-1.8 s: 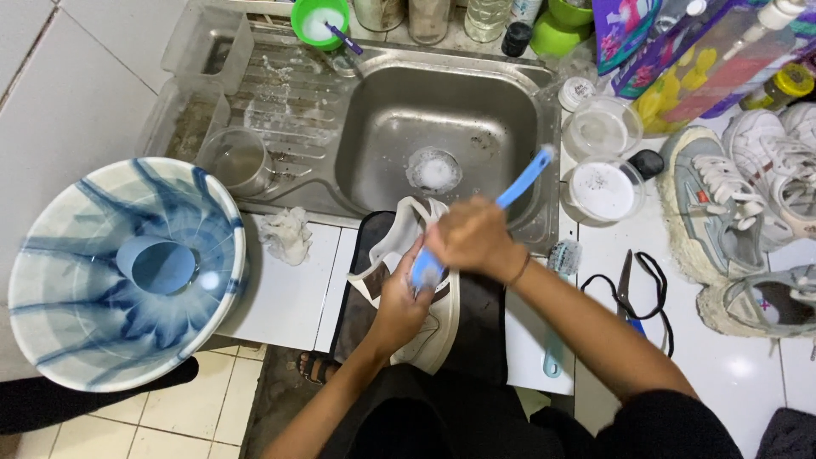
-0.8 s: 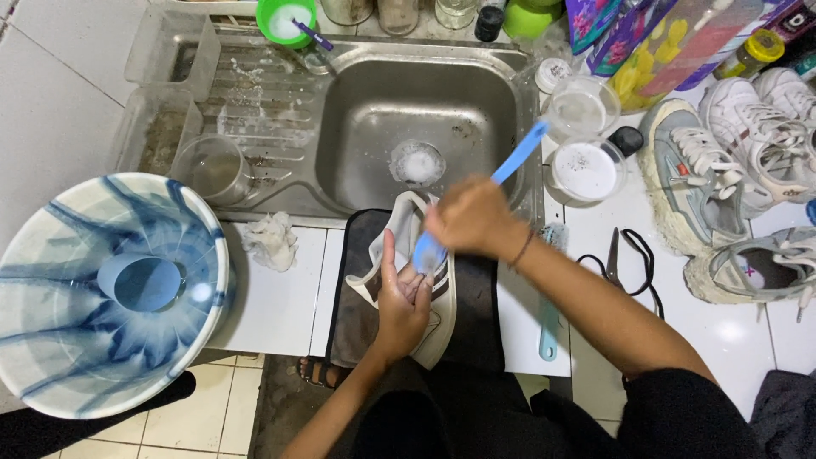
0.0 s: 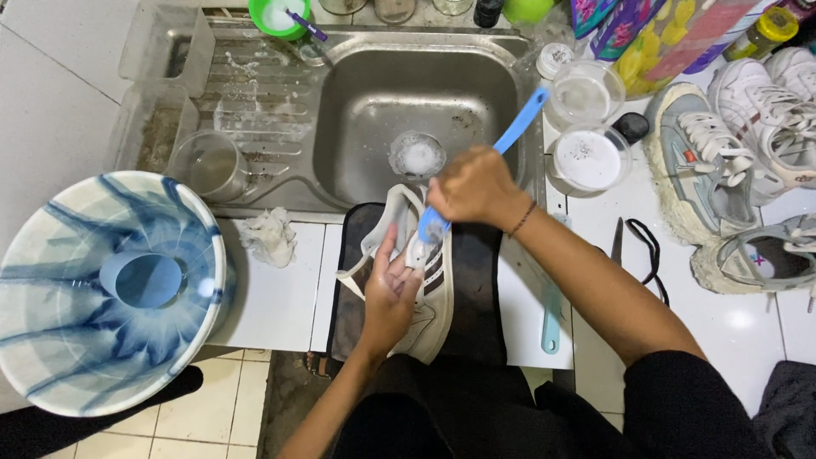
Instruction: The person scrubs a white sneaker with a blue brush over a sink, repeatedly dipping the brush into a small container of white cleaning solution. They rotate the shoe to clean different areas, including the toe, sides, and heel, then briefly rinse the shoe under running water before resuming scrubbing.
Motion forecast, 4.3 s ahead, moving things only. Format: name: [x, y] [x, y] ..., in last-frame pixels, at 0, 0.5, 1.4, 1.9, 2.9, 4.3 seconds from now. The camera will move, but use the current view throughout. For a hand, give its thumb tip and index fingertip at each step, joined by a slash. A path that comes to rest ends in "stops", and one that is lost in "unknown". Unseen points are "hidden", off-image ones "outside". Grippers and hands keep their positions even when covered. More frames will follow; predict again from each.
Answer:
blue long-handled brush: [485, 163] [475, 200] [503, 187] [528, 204] [473, 239] [468, 223]
left hand: [424, 272]/[392, 225] [418, 274]/[428, 258] [424, 261]/[432, 244] [427, 256]/[427, 238] [374, 228]/[416, 235] [329, 226]/[409, 232]
right hand: [436, 180]/[459, 192] [429, 207]/[448, 222] [448, 188]/[472, 210] [495, 181]/[502, 216] [421, 252]/[433, 258] [418, 241]/[428, 252]

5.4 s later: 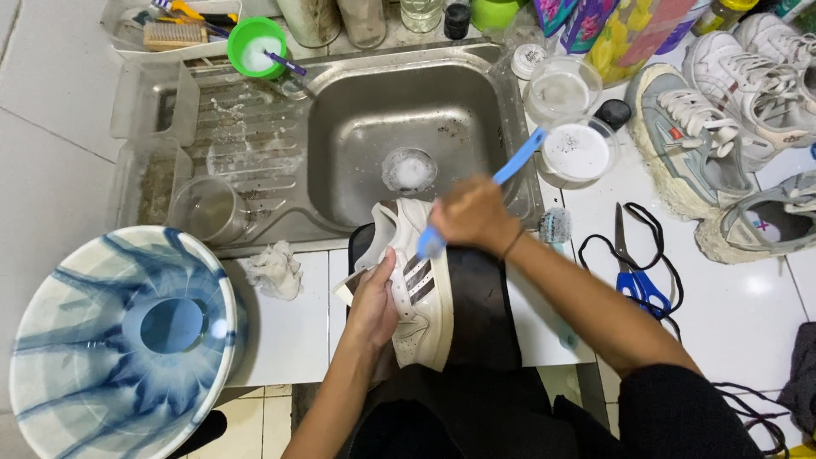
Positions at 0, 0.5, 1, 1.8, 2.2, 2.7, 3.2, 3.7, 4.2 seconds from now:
white sneaker with brown stripes: [411, 283] [411, 280] [412, 282] [415, 281] [419, 279] [420, 277] [420, 279] [418, 278] [392, 249]
blue long-handled brush: [482, 191] [465, 214] [457, 182] [486, 216] [492, 212] [482, 231] [498, 190] [468, 263] [555, 295]
left hand: [394, 246]/[414, 251] [394, 241]/[411, 249] [385, 251]/[392, 260] [389, 248]/[418, 249] [390, 247]/[423, 251] [391, 247]/[422, 253] [390, 246]/[422, 249] [396, 244]/[419, 251] [321, 247]/[355, 224]
right hand: [438, 204]/[458, 222] [421, 224]/[434, 238] [415, 203]/[435, 214] [446, 223]/[460, 237] [450, 225]/[464, 237] [434, 250]/[451, 262] [454, 201]/[471, 213] [417, 291]/[439, 297] [497, 282]/[491, 276]

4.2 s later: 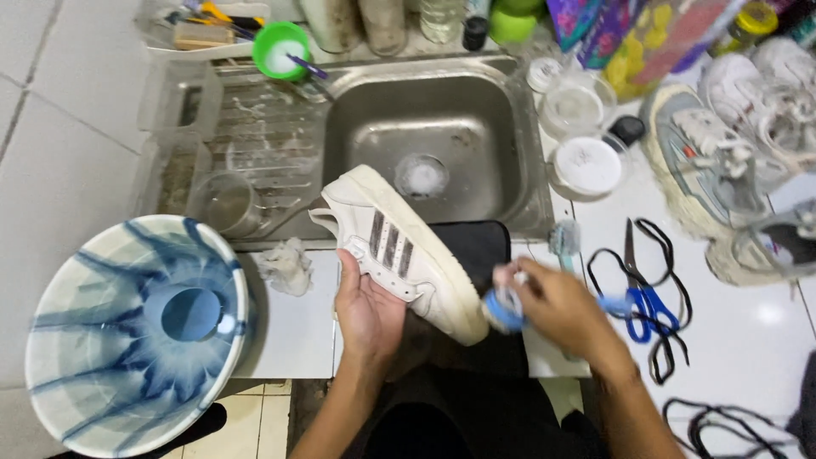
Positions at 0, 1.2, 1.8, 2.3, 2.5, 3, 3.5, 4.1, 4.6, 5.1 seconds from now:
white sneaker with brown stripes: [402, 252] [406, 257] [400, 273] [394, 276] [407, 277] [386, 272] [374, 271] [389, 251] [376, 257] [427, 278]
blue long-handled brush: [561, 307] [547, 286] [520, 293] [518, 304] [495, 297] [501, 286] [497, 276] [465, 270] [535, 257] [590, 245]
left hand: [333, 246]/[367, 226] [431, 289]/[463, 278] [433, 301]/[447, 277] [445, 287]/[443, 282] [430, 309]/[440, 297] [464, 295]/[442, 279] [436, 304]/[414, 296] [419, 299]/[401, 311] [362, 269]/[362, 267] [379, 285]/[392, 269]
right hand: [503, 291]/[498, 284] [491, 245]/[492, 199] [473, 271]/[454, 231] [472, 286]/[449, 258] [429, 287]/[436, 289] [446, 287]/[419, 260] [440, 297]/[414, 256] [393, 321]/[348, 278] [511, 251]/[511, 223] [565, 233]/[583, 202]

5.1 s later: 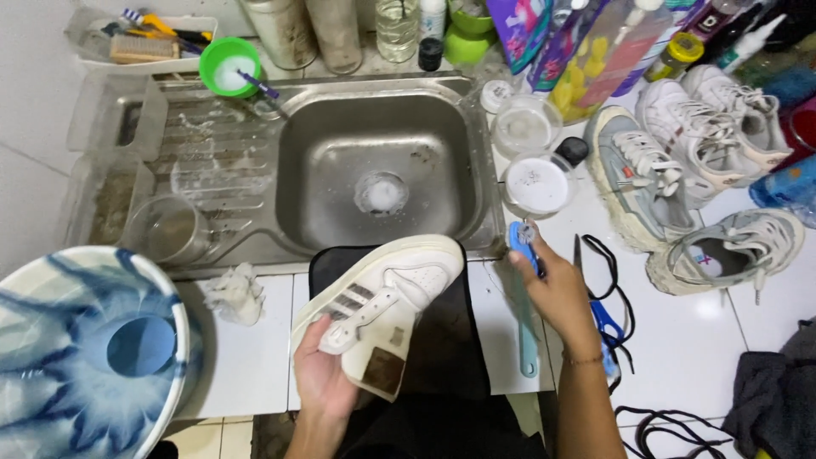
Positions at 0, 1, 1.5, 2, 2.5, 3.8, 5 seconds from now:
white sneaker with brown stripes: [380, 303] [387, 307] [382, 292] [379, 296] [372, 288] [373, 293] [366, 289]
blue long-handled brush: [538, 265] [616, 153] [589, 130] [461, 296] [476, 289] [458, 257] [419, 268]
left hand: [330, 314]/[344, 296] [402, 341]/[412, 326] [357, 289]/[402, 278] [362, 298]/[387, 288] [334, 265]/[389, 250] [320, 281]/[394, 263] [309, 289]/[371, 264]
right hand: [514, 254]/[531, 221] [546, 132]/[553, 127] [516, 109]/[530, 97] [411, 283]/[395, 246] [411, 277]/[405, 244] [418, 296]/[392, 278] [370, 303]/[350, 285]

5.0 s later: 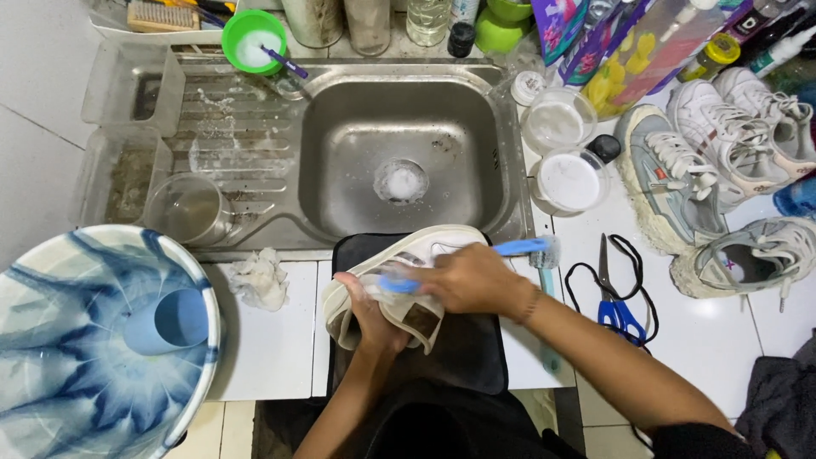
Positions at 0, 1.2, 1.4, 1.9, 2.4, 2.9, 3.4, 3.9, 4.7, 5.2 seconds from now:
white sneaker with brown stripes: [398, 280] [401, 275] [403, 266] [407, 252] [408, 250] [409, 248] [405, 252] [408, 249] stops
blue long-handled brush: [465, 264] [541, 268] [490, 303] [520, 286] [505, 312] [564, 261] [543, 276] [528, 317] [629, 157] [618, 129]
left hand: [342, 279]/[402, 256] [330, 260]/[404, 238] [349, 231]/[411, 232] [398, 248]/[415, 257] [380, 230]/[413, 228] [390, 244]/[411, 234] [389, 248]/[407, 242] [400, 244]/[419, 234] [392, 225]/[415, 232] [396, 239]/[419, 236]
right hand: [416, 297]/[393, 277] [487, 262]/[480, 243] [472, 301]/[470, 274] [502, 288]/[502, 259] [488, 308]/[487, 282] [553, 256]/[538, 244] [532, 275]/[526, 272] [514, 313]/[505, 311] [578, 123]/[582, 122] [569, 124]/[576, 126]

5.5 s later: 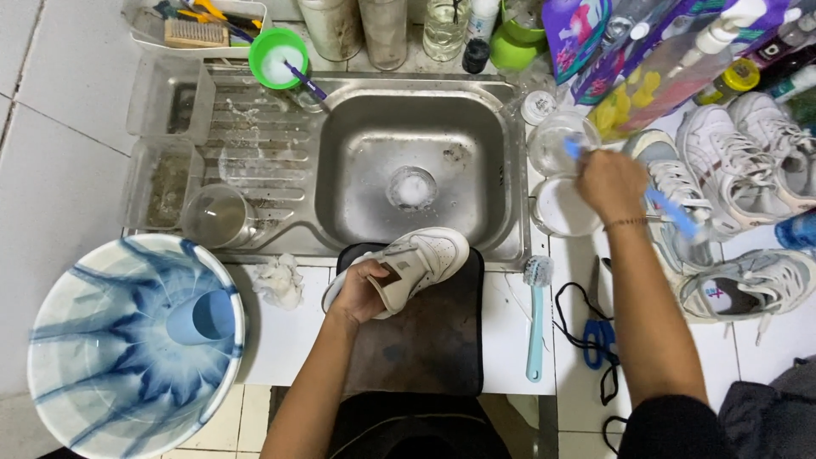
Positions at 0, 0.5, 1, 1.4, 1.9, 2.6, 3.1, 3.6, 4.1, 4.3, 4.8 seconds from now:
white sneaker with brown stripes: [404, 270] [399, 276] [402, 281] [404, 280] [398, 290] [391, 292] [390, 292] [390, 281] [392, 274] [389, 276] [390, 280]
blue long-handled brush: [632, 189] [490, 216] [458, 238] [478, 225] [445, 262] [452, 237] [448, 244] [469, 236] [431, 253] [440, 249] [442, 245]
left hand: [387, 267]/[416, 258] [387, 265]/[414, 265] [388, 272]/[406, 271] [390, 262]/[411, 265] [391, 248]/[417, 271] [394, 271]/[404, 275] [392, 271]/[415, 274] [379, 265]/[415, 263] [376, 261]/[406, 262] stops
right hand: [583, 177]/[581, 173] [444, 216]/[465, 234] [420, 250]/[438, 261] [438, 235]/[461, 245] [404, 279]/[425, 285] [422, 255]/[434, 261] [419, 267]/[437, 274] [427, 250]/[441, 257] [390, 261]/[404, 276] [397, 260]/[419, 269] [399, 264]/[419, 272]

